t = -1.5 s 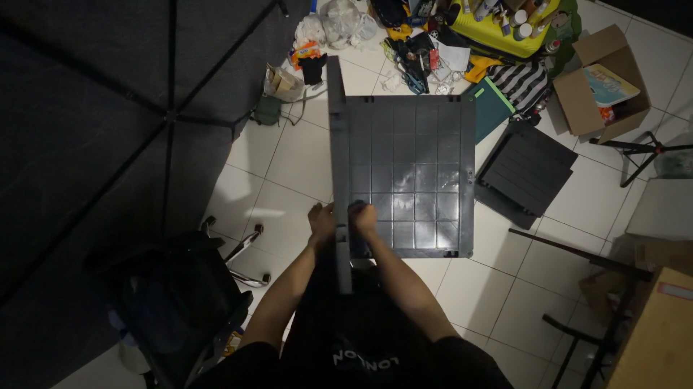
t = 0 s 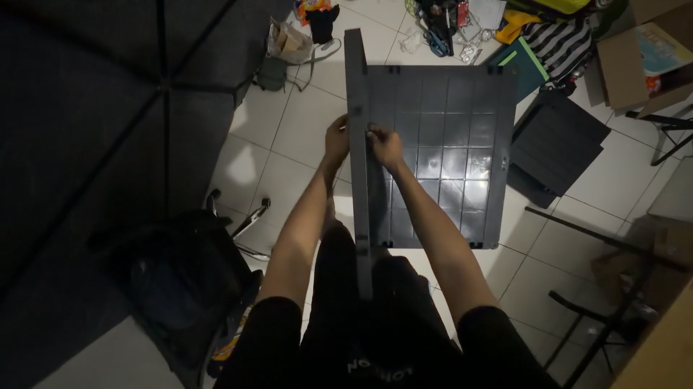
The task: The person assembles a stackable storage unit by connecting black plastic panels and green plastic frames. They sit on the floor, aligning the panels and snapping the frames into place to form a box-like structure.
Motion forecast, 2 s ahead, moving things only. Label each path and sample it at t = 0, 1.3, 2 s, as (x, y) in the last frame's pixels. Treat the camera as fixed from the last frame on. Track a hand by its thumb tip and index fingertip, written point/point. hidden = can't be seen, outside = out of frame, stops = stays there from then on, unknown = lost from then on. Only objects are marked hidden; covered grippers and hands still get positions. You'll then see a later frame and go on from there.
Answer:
black plastic panel assembly: (417, 160) (405, 166) (411, 207)
left hand: (353, 120)/(351, 115) (339, 204)/(340, 190) (365, 294)/(368, 285)
right hand: (370, 135)/(369, 130) (364, 225)/(356, 210) (365, 301)/(365, 281)

